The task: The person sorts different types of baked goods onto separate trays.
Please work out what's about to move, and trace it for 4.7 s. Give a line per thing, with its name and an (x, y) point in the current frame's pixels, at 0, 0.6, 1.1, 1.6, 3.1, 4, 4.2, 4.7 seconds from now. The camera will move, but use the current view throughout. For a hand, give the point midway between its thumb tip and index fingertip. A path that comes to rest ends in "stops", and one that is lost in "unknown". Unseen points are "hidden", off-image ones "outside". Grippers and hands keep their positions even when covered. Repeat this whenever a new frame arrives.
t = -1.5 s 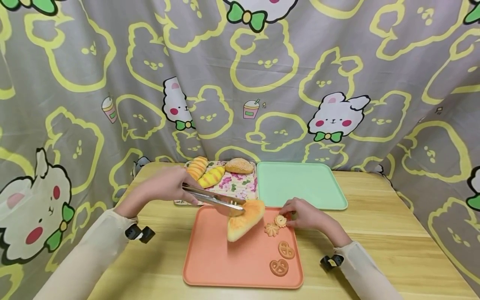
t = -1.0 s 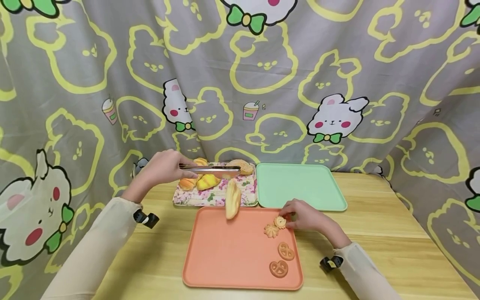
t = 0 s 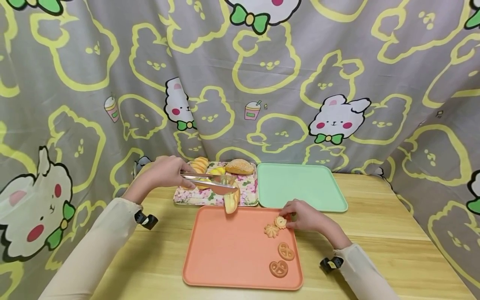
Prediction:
metal tongs: (209, 182) (197, 188) (188, 192) (187, 191) (208, 184) (211, 178) (222, 186) (240, 209)
triangular bread: (232, 198) (227, 197) (222, 197) (222, 196) (232, 186) stops
left hand: (195, 185) (184, 190) (176, 194) (176, 191) (196, 189) (201, 182) (210, 188) (228, 211)

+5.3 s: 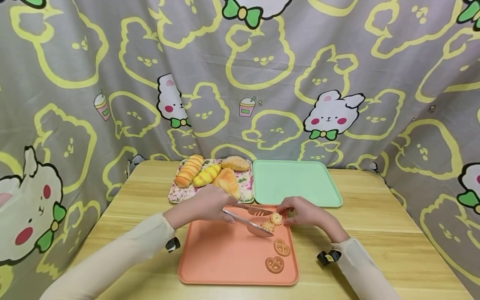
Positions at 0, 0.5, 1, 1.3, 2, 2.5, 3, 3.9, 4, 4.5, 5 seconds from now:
metal tongs: (246, 217) (250, 217) (248, 217) (245, 217) (239, 215) (244, 216) (242, 215) (237, 209) (237, 207) (239, 197) (245, 171)
flower-shaped cookie: (268, 227) (267, 224) (263, 221) (260, 220) (258, 220) (256, 218) (254, 217) (252, 210) (252, 208) (253, 199) (259, 171)
left hand: (232, 218) (234, 219) (230, 220) (228, 222) (226, 218) (227, 219) (226, 220) (225, 212) (226, 211) (226, 201) (234, 176)

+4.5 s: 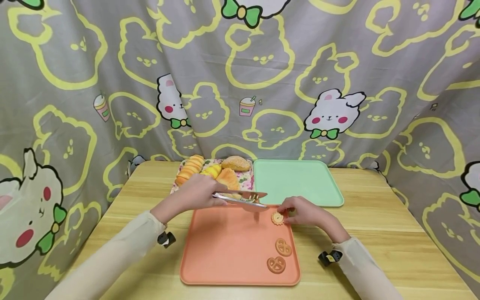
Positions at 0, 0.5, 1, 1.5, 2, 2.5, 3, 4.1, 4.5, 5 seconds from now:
metal tongs: (240, 197) (246, 171) (249, 165) (250, 162) (248, 162) (245, 163) (244, 183) (257, 215) (259, 214) (255, 214)
flower-shaped cookie: (254, 199) (259, 171) (261, 165) (259, 163) (260, 171) stops
left hand: (227, 202) (235, 176) (241, 167) (240, 166) (239, 167) (236, 166) (235, 185) (243, 218) (247, 216) (241, 218)

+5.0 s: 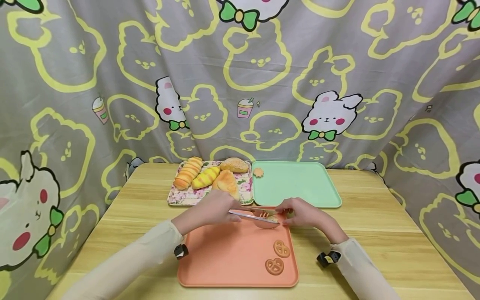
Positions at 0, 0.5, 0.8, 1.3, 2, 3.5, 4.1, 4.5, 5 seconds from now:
metal tongs: (253, 215) (242, 215) (240, 215) (240, 200) (256, 171) (250, 169) (248, 205) (252, 224) (258, 228)
round scalloped cookie: (271, 217) (260, 218) (258, 218) (258, 201) (272, 171) (273, 178) stops
left hand: (239, 220) (227, 220) (224, 221) (228, 205) (245, 177) (238, 174) (235, 204) (242, 220) (250, 223)

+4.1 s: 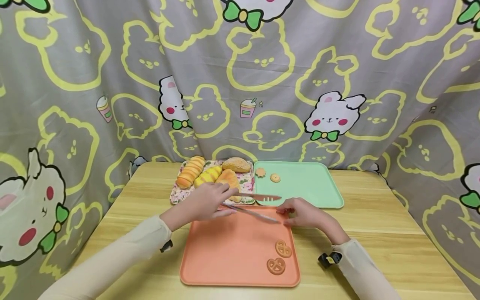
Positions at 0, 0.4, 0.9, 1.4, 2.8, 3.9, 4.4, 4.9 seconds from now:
metal tongs: (250, 204) (254, 223) (260, 227) (264, 231) (242, 219) (235, 208) (238, 211) (241, 212)
light brown pretzel cookie: (283, 248) (283, 248) (283, 248) (283, 247) (262, 230) (256, 218) (255, 218) (262, 218)
left hand: (237, 203) (244, 219) (252, 222) (250, 225) (230, 216) (222, 209) (227, 209) (228, 211)

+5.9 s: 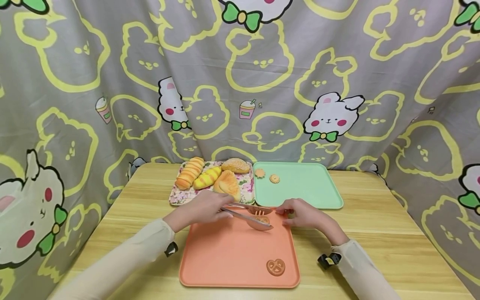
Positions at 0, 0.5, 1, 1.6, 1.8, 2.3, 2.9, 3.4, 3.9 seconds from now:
metal tongs: (246, 213) (246, 213) (243, 198) (256, 180) (257, 180) (254, 181) (249, 198) (251, 229) (257, 249)
light brown pretzel cookie: (261, 218) (260, 216) (258, 200) (270, 187) (275, 199) stops
left hand: (233, 211) (233, 213) (230, 200) (242, 182) (245, 182) (243, 183) (237, 198) (239, 224) (242, 243)

